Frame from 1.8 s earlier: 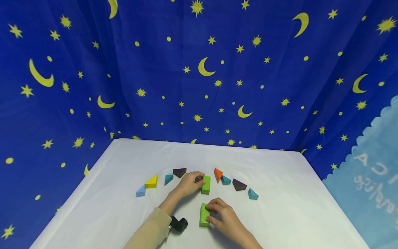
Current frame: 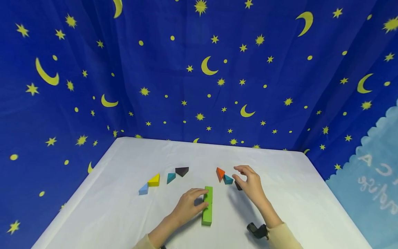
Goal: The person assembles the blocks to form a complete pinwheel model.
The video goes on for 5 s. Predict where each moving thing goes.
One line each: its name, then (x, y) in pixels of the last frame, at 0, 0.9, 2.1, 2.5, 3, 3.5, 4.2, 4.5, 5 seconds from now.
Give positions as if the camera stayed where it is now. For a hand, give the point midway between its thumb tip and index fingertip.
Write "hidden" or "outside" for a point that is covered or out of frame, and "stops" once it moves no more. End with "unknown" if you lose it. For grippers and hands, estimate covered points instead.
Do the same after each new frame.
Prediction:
teal triangular block: (228, 180) (226, 179) (216, 172) (210, 176) (208, 181) stops
right hand: (232, 173) (226, 179) (215, 172) (209, 177) (207, 181) (208, 178) (208, 183) (213, 174) (222, 171)

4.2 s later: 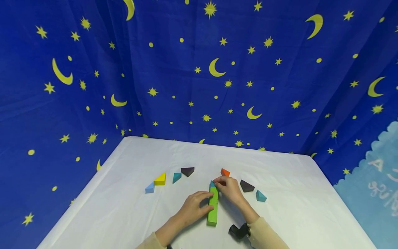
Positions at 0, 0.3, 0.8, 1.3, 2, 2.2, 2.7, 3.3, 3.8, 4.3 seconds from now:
orange triangular block: (225, 172) (225, 173) (225, 175) (226, 176) (223, 179) (222, 180) (219, 182) stops
right hand: (213, 183) (218, 175) (228, 173) (227, 175) (224, 175) (222, 177) (220, 177) (218, 180) stops

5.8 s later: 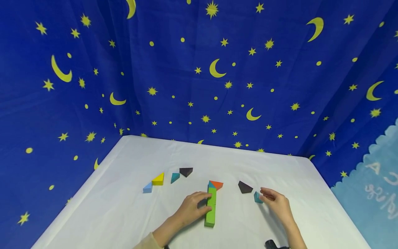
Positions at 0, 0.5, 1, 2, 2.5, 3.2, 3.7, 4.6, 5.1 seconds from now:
teal triangular block: (257, 197) (257, 197) (259, 194) (236, 172) (218, 171) (210, 177) stops
right hand: (259, 192) (257, 194) (259, 190) (235, 170) (217, 168) (209, 175) stops

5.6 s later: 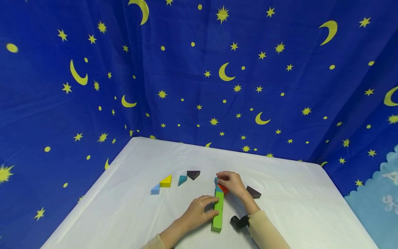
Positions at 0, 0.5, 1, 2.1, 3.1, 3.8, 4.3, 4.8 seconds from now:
dark brown triangular block: (254, 193) (254, 193) (254, 193) (254, 193) (254, 193) (252, 191) (251, 189) (244, 181)
right hand: (215, 178) (218, 177) (220, 178) (220, 179) (249, 178) (253, 189) (253, 188) (247, 178)

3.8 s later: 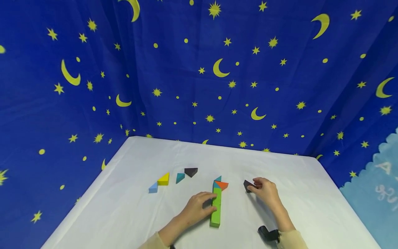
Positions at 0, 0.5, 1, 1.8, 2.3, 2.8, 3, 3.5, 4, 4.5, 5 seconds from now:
dark brown triangular block: (248, 186) (247, 185) (241, 176) (217, 170) (217, 172) stops
right hand: (250, 184) (250, 183) (243, 174) (219, 166) (218, 167) (216, 169) (215, 169) unknown

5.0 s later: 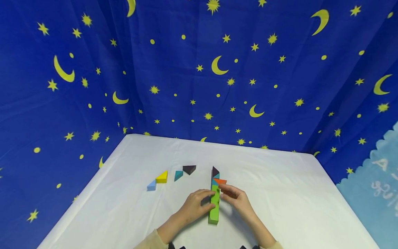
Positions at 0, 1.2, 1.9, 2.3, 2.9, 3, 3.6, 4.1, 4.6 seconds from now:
teal triangular block: (178, 175) (179, 174) (179, 175) (179, 177) (183, 179) (183, 179) (190, 180) stops
left hand: (214, 199) (181, 170) (177, 174) (178, 174) (180, 176) (180, 175) (187, 178) stops
right hand: (219, 190) (214, 198) stops

